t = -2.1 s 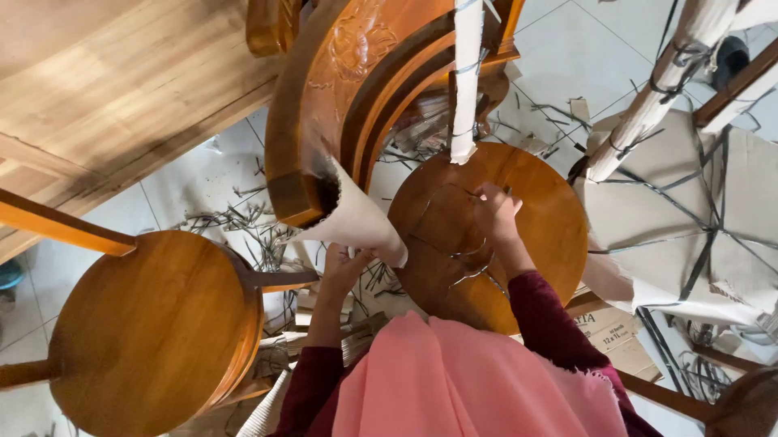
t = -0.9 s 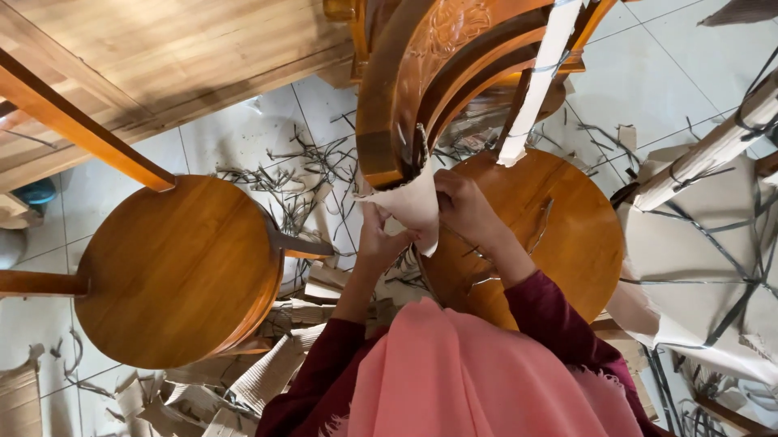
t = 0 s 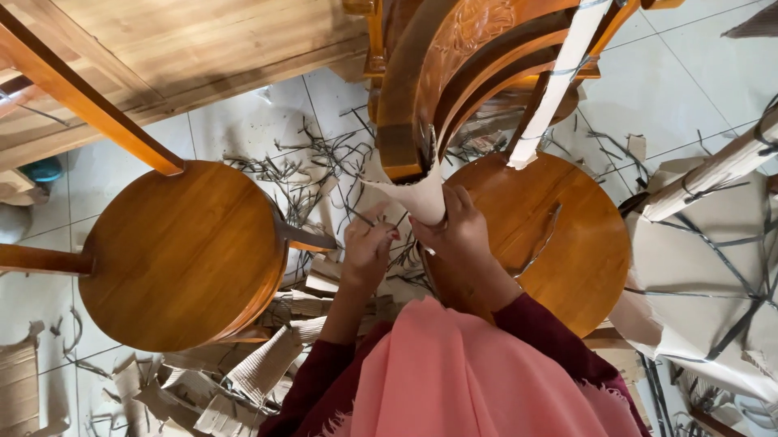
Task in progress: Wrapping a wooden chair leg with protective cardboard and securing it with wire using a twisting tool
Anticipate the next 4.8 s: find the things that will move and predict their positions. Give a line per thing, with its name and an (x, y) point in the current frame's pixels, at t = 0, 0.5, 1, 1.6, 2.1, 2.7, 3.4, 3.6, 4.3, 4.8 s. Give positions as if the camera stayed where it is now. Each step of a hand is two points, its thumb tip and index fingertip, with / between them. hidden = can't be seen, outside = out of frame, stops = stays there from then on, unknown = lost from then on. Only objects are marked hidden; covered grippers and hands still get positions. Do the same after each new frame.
dark tie strip: (379, 225) (423, 229) (432, 224) (469, 227) (470, 229) (451, 230) (444, 228) (438, 229) (433, 231) (423, 243)
left hand: (391, 229)/(397, 234) (441, 248)/(442, 249) (461, 242)/(459, 243) (437, 228)/(455, 218) (444, 227)/(457, 229) (444, 232)/(452, 230) (438, 232)/(444, 219) (431, 230)/(438, 220) (434, 241)/(431, 242) (390, 227)/(401, 233)
right hand: (413, 217)/(438, 190) (410, 216)/(430, 193) (430, 216)/(432, 208) (451, 225)/(436, 244) (465, 248)/(459, 245) (463, 244)/(458, 225) (452, 241)/(441, 233) (446, 232)/(432, 232) (439, 239)/(432, 238) (434, 247)/(437, 249)

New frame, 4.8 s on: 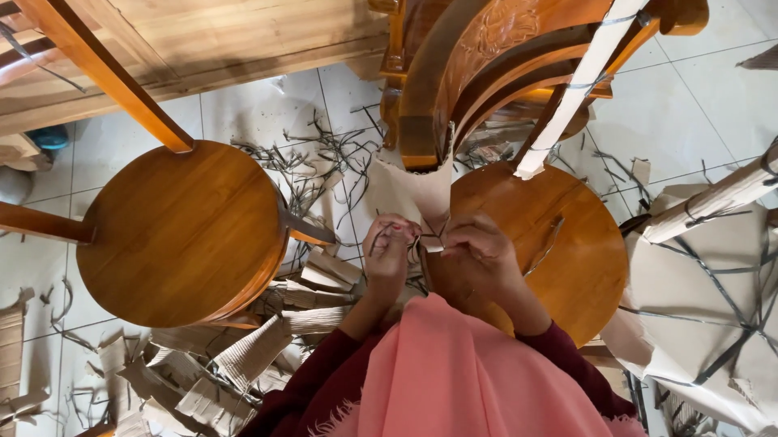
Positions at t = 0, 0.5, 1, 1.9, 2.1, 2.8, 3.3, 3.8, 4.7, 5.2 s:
dark tie strip: (430, 239) (424, 218) (429, 221) (430, 216) (436, 227) (424, 222) stops
left hand: (398, 221)/(409, 228) (381, 198)/(391, 207) (419, 225)/(423, 222) (425, 230)/(423, 231) (429, 232)/(430, 235) (424, 220)/(424, 219) (417, 224)/(411, 223) (411, 244)/(424, 213) (413, 226)/(403, 197) (403, 218)/(383, 202)
right hand: (441, 244)/(444, 246) (452, 220)/(443, 223) (453, 223)/(445, 226) (432, 242)/(422, 239) (440, 235)/(437, 232) (435, 237)/(429, 235) (428, 228)/(424, 226) (432, 227)/(423, 226) (430, 225)/(425, 230) (453, 223)/(447, 227)

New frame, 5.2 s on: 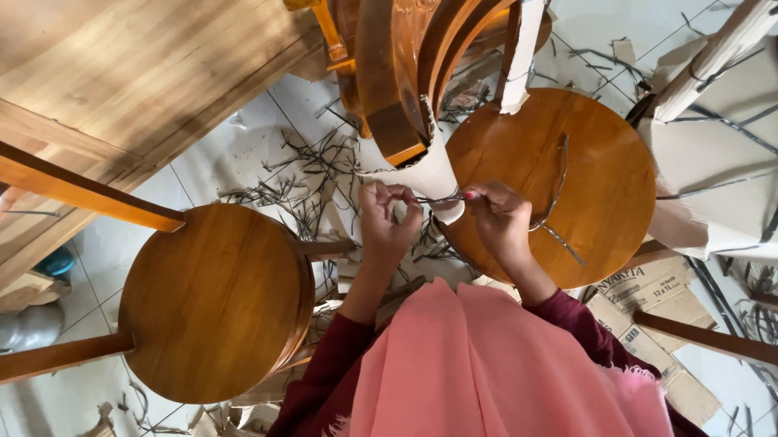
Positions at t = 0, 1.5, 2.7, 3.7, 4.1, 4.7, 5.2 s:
dark tie strip: (553, 234) (511, 107) (418, 154) (437, 216) (444, 237) (554, 89) (450, 111)
left hand: (416, 205)/(390, 199) (402, 236)/(408, 225) (349, 172)/(363, 168) (388, 225)/(401, 222) (407, 220)/(413, 218) (363, 193)/(367, 186) (377, 165)/(338, 128)
right hand: (466, 189)/(462, 195) (545, 125)/(548, 127) (461, 129)/(457, 127) (468, 179)/(466, 163) (467, 211)/(464, 222) (565, 86)/(567, 88) (465, 101)/(442, 86)

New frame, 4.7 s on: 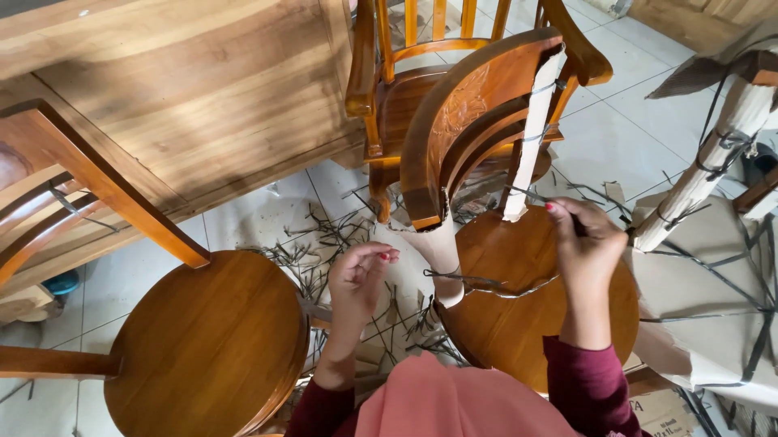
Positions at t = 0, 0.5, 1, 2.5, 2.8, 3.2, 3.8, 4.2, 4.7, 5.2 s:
cardboard wrapping sheet: (439, 251) (439, 251) (436, 252) (437, 244) (433, 242) (433, 245) (425, 243) stops
dark tie strip: (535, 197) (465, 199) (454, 208) (451, 258) (437, 252) (437, 253) (435, 251) (436, 255) (435, 262) (441, 247)
left hand: (384, 254)/(389, 248) (398, 237)/(372, 204) (398, 239)/(404, 237) (439, 259)/(455, 262) (428, 254)/(448, 263) (425, 251)/(434, 247) (422, 255)/(417, 244) (434, 256)/(437, 260) (426, 264)/(427, 264) (412, 250)/(413, 258)
right hand: (551, 203)/(553, 205) (475, 201)/(459, 187) (459, 209)/(455, 193) (453, 287)/(447, 282) (447, 265)/(441, 261) (454, 262)/(442, 262) (454, 247)/(444, 252) (449, 258)/(442, 260) (442, 266)/(428, 274) (461, 230)/(466, 252)

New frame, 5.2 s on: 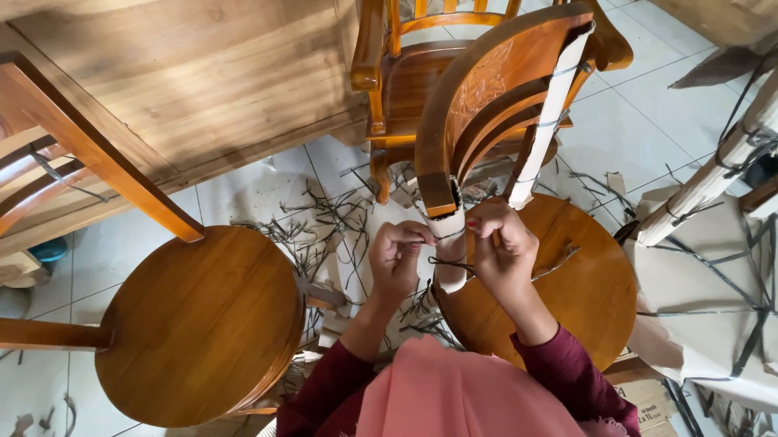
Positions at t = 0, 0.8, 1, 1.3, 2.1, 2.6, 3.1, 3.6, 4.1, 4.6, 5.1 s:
left hand: (420, 236)/(419, 244) (443, 241)/(447, 242) (442, 242)/(447, 242) (431, 237)/(436, 235) (440, 247)/(421, 234) (438, 244)/(412, 235) (440, 248)/(405, 202) (440, 252)/(406, 199) (435, 241)/(407, 253) (449, 281)/(423, 281) (485, 333)/(484, 334)
right hand: (472, 218)/(477, 240) (454, 240)/(463, 229) (460, 241)/(448, 244) (466, 241)/(449, 245) (461, 241)/(450, 241) (467, 235)/(453, 241) (452, 238)/(447, 244) (451, 240)/(442, 247) (472, 231)/(486, 247) (483, 242)/(490, 230) (514, 292)/(521, 277)

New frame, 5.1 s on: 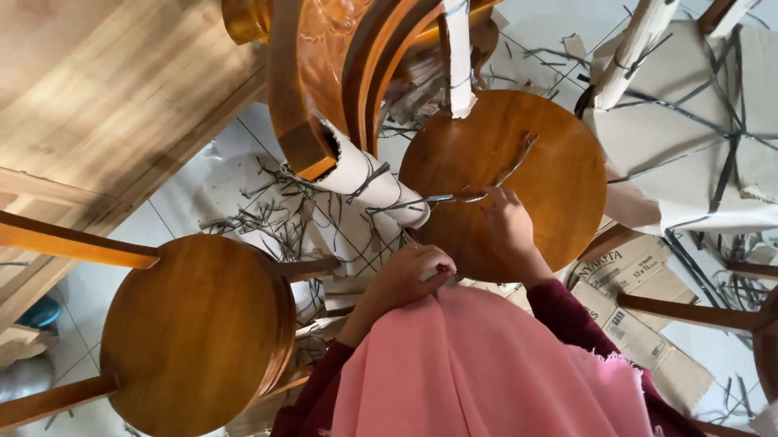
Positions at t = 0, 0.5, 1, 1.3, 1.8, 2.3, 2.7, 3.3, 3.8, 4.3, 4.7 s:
long dark tie strip: (498, 185) (492, 199) (460, 156) (458, 134) (429, 166) (421, 200) (409, 220) (408, 225) (405, 223) (394, 226) (395, 229)
left hand: (453, 269)/(452, 269) (427, 266)/(431, 261) (374, 260)/(379, 246) (371, 255)/(375, 242) (371, 203)/(358, 179) (378, 229)/(382, 230) (414, 248)/(411, 252) (415, 229)/(426, 223) (420, 231)/(425, 231) (405, 225)/(406, 225) (393, 225)/(389, 224)
right hand: (485, 208)/(489, 191) (490, 198)/(494, 200) (465, 159)/(464, 154) (474, 135)/(471, 130) (435, 170)/(426, 171) (436, 188)/(435, 188) (431, 218)/(429, 213) (422, 240)/(421, 240) (420, 235)/(415, 230) (406, 233)/(406, 232) (420, 231)/(417, 231)

